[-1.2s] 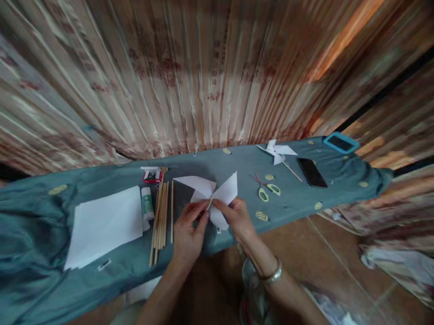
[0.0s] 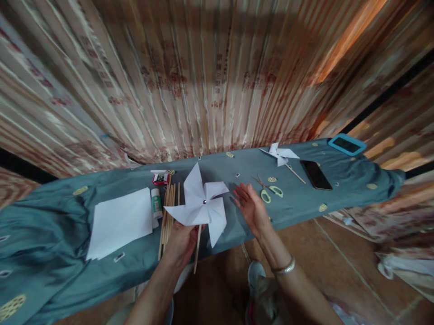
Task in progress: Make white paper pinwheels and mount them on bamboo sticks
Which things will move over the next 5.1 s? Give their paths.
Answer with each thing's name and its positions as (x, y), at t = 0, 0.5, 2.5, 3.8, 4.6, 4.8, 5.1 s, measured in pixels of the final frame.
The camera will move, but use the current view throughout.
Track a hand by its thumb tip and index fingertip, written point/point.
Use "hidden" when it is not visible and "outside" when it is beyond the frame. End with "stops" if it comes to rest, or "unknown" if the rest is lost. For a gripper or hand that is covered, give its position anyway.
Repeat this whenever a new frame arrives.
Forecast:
white paper pinwheel on bamboo stick: (204, 202) (208, 209) (212, 223) (197, 205) (195, 191) (203, 194) (214, 198)
right hand: (247, 185)/(240, 186) (241, 201)/(227, 198) (213, 220)/(211, 206) (212, 220)/(207, 209) (209, 239)/(206, 233) (230, 204)/(223, 203) (248, 187)/(244, 189)

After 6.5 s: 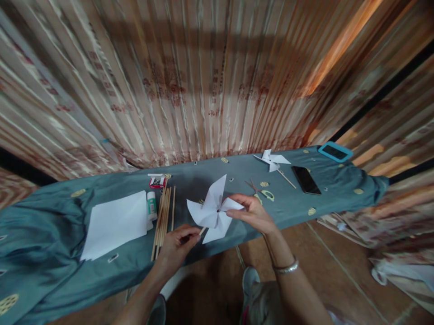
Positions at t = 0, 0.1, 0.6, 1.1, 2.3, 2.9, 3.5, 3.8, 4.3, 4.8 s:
white paper pinwheel on bamboo stick: (218, 210) (219, 211) (218, 210) (211, 202) (201, 197) (203, 197) (199, 195) (207, 199) (211, 200) (217, 204)
left hand: (200, 235)/(204, 234) (200, 235)/(204, 235) (203, 238)/(205, 237) (204, 234)/(202, 229) (198, 229)/(199, 225) (201, 227)/(199, 224) (197, 226)/(198, 222) (201, 231)/(203, 228) (202, 233)/(204, 229) (204, 236)/(205, 234)
right hand: (227, 213)/(224, 206) (224, 213)/(224, 210) (222, 211)/(219, 205) (217, 208)/(214, 204) (215, 207)/(214, 212) (226, 200)/(226, 196) (200, 228)/(199, 230) (232, 199)/(230, 193) (223, 209)/(221, 209) (234, 206)/(229, 197)

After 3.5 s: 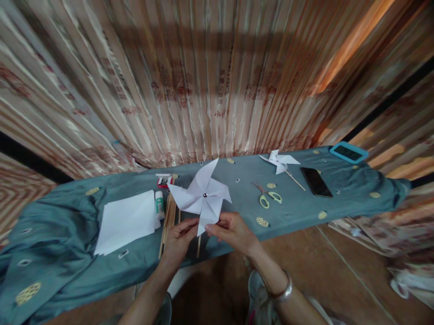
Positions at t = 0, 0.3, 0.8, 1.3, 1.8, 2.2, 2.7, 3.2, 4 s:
white paper pinwheel on bamboo stick: (205, 195) (213, 199) (217, 200) (222, 204) (227, 208) (225, 206) (220, 203) (222, 204) (211, 193)
left hand: (203, 225)/(204, 222) (206, 231)/(208, 228) (208, 232)/(210, 229) (210, 236)/(210, 234) (214, 237)/(215, 237) (216, 237)/(215, 234) (212, 232)/(212, 227) (211, 235)/(210, 231) (207, 227)/(204, 222)
right hand: (206, 228)/(205, 229) (238, 200)/(236, 194) (229, 209)/(227, 210) (240, 206)/(235, 197) (229, 210)/(228, 205) (227, 207)/(227, 203) (221, 204)/(219, 202) (243, 198)/(243, 186) (238, 202)/(234, 193)

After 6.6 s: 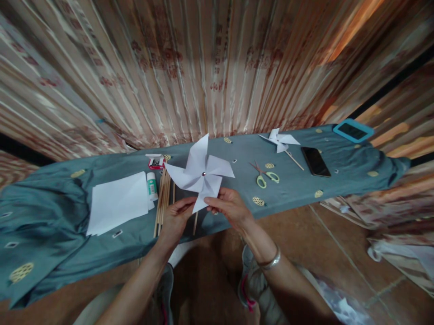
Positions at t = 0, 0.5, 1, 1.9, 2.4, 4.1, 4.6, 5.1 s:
white paper pinwheel on bamboo stick: (203, 174) (207, 175) (207, 176) (208, 177) (191, 167) (278, 141) (275, 142) (272, 145)
right hand: (203, 199)/(206, 197) (199, 199)/(199, 199) (205, 206)/(200, 211) (206, 200)/(206, 190) (204, 202)/(205, 199) (291, 157)/(295, 158) (283, 156)/(285, 156) (194, 202)/(191, 197)

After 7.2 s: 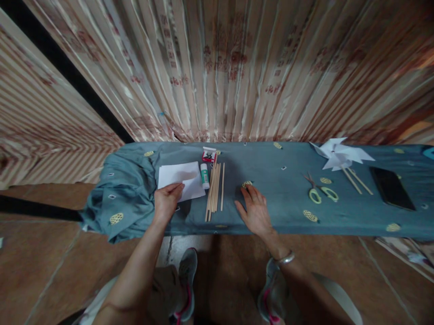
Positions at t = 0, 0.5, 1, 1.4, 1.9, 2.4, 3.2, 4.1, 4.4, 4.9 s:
white square paper sheet: (181, 181) (180, 179) (179, 164) (252, 186) (272, 202) (263, 193) (262, 204) (258, 195) (259, 201) (258, 195)
left hand: (184, 186)/(184, 185) (184, 184)/(182, 184) (178, 175)/(175, 171) (258, 214)/(262, 215) (253, 220)/(259, 201) (250, 194)/(246, 197) (256, 223)/(260, 216) (248, 213)/(250, 203) (250, 217)/(253, 216) (249, 212)/(254, 197)
right hand: (237, 201)/(240, 189) (237, 201)/(240, 189) (240, 199)/(243, 186) (279, 186)/(266, 186) (285, 195)/(280, 192) (300, 188)/(301, 176) (277, 215)/(270, 207) (273, 202)/(269, 200) (277, 218)/(273, 216) (269, 195)/(263, 194)

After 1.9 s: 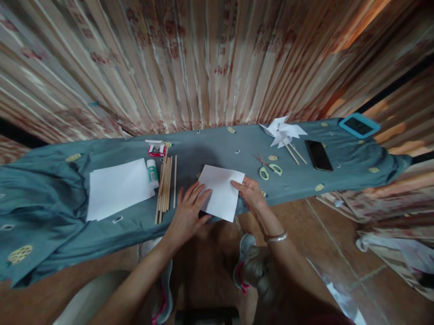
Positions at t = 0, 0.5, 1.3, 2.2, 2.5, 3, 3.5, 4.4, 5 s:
white square paper sheet: (220, 191) (208, 184) (211, 195) (206, 187) (208, 192) (205, 186) (203, 187) stops
left hand: (208, 212)/(211, 192) (195, 189)/(196, 191) (207, 215)/(212, 207) (200, 207)/(202, 196) (202, 211)/(207, 209) (200, 206)/(203, 189) (213, 223)/(214, 202) stops
right hand: (231, 182)/(229, 179) (244, 172)/(247, 160) (230, 201)/(222, 195) (224, 191)/(222, 188) (228, 205)/(226, 203) (220, 184)/(217, 184) (220, 184)/(216, 178) (217, 185)/(211, 180) (217, 184)/(211, 180)

